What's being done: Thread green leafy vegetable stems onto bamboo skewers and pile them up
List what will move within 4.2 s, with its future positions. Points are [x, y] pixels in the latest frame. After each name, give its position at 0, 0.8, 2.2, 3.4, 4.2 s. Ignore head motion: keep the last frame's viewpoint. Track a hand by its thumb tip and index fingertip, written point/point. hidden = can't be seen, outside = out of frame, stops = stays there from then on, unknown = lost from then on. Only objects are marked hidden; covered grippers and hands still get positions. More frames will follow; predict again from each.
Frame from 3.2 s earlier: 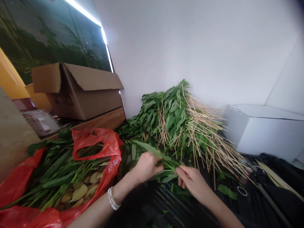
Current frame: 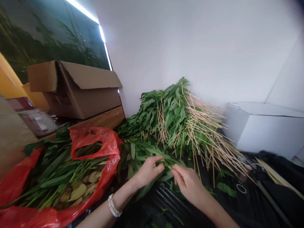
left hand: [163, 166]/[163, 170] [166, 161]/[166, 164] [147, 130]/[148, 134] [142, 134]/[141, 128] [163, 158]/[163, 159]
right hand: [173, 170]/[176, 180] [177, 174]/[176, 181] [170, 183]/[168, 192] [183, 162]/[182, 163] [181, 163]/[180, 165]

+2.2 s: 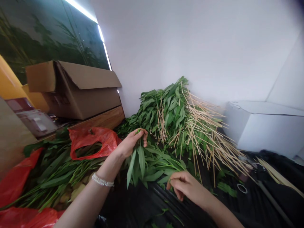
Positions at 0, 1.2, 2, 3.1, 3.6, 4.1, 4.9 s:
left hand: [146, 130]/[148, 134] [142, 133]/[141, 128] [163, 158]/[164, 159] [141, 142]/[139, 144] unknown
right hand: [171, 183]/[169, 193] [184, 162]/[182, 163] [182, 163]/[181, 165] [181, 165]/[181, 166] [181, 165]/[180, 166] [180, 165]/[178, 166] [176, 169]/[174, 172]

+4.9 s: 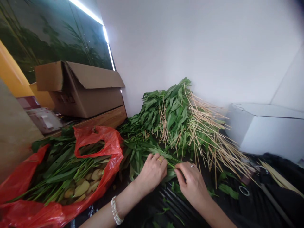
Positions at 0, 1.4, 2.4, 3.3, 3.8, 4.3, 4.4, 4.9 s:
left hand: [166, 165]/[165, 167] [161, 167]/[161, 170] [165, 170]/[166, 173] [144, 145]/[144, 150] [146, 145]/[148, 147] [165, 165]/[169, 167] [160, 159]/[163, 162] [151, 154]/[152, 161]
right hand: [178, 169]/[176, 171] [179, 167]/[177, 166] [177, 170]/[172, 168] [179, 168]/[178, 174] [180, 170]/[174, 172] [182, 164]/[181, 169] [187, 162]/[183, 161] [185, 165]/[181, 165]

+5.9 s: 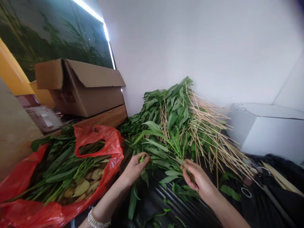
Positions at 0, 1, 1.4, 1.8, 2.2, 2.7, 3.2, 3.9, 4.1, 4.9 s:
bunch of leafy green stems: [169, 151] [166, 153] [164, 155] [162, 158] [162, 161] [163, 154] [165, 158] [166, 160] [165, 162] [164, 168]
green leafy sprig: [136, 184] [139, 167] hidden hidden hidden hidden hidden hidden hidden hidden
left hand: [152, 156]/[151, 163] [136, 138]/[139, 136] [131, 141]/[143, 156] [143, 145]/[144, 150] [151, 152]/[151, 158] [129, 143]/[130, 149] [157, 167]/[159, 167] [158, 158]/[162, 153] [154, 156]/[157, 156] [157, 165]/[156, 169]
right hand: [183, 162]/[182, 169] [181, 165]/[180, 173] [180, 165]/[180, 171] [178, 166]/[180, 171] [177, 168]/[177, 173] [182, 166]/[182, 171] [181, 167]/[182, 168] [180, 169]/[181, 172] [179, 168]/[179, 170] [176, 170]/[173, 171]

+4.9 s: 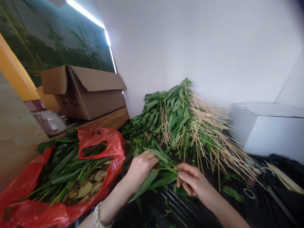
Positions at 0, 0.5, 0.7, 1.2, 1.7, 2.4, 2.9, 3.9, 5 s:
bunch of leafy green stems: [165, 168] [167, 167] [170, 161] [178, 158] [175, 160] [172, 161] [168, 165] [167, 171] [168, 170]
green leafy sprig: hidden [143, 165] [139, 165] [149, 175] [155, 179] [142, 171] [142, 171] hidden hidden
left hand: [158, 166]/[157, 170] [148, 149]/[149, 149] [132, 134]/[133, 133] [136, 148]/[136, 147] [136, 154]/[136, 155] unknown
right hand: [176, 171]/[174, 172] [179, 168]/[176, 168] [185, 165]/[183, 165] [185, 165]/[186, 169] [184, 166]/[186, 170] [182, 167]/[184, 171] [180, 169]/[182, 172] [174, 174]/[175, 176] [176, 171]/[177, 174]

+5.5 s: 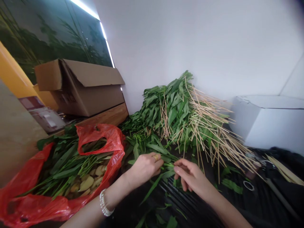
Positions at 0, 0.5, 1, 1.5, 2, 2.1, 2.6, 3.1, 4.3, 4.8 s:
bunch of leafy green stems: [167, 165] [165, 162] [164, 162] [166, 163] [166, 163] [166, 163] [163, 165] [168, 166] [166, 167] [168, 171]
left hand: [159, 167]/[159, 167] [144, 143]/[144, 148] [156, 154]/[158, 159] [163, 166]/[166, 163] [157, 164]/[158, 166] [153, 157]/[154, 161] [153, 147]/[153, 151] unknown
right hand: [174, 166]/[173, 169] [176, 165]/[172, 169] [177, 166]/[173, 166] [176, 168]/[171, 169] [174, 169]/[172, 174] [175, 168]/[173, 174] [175, 167]/[172, 168] [174, 169]/[170, 170] [173, 170]/[173, 176] [172, 174]/[176, 183]

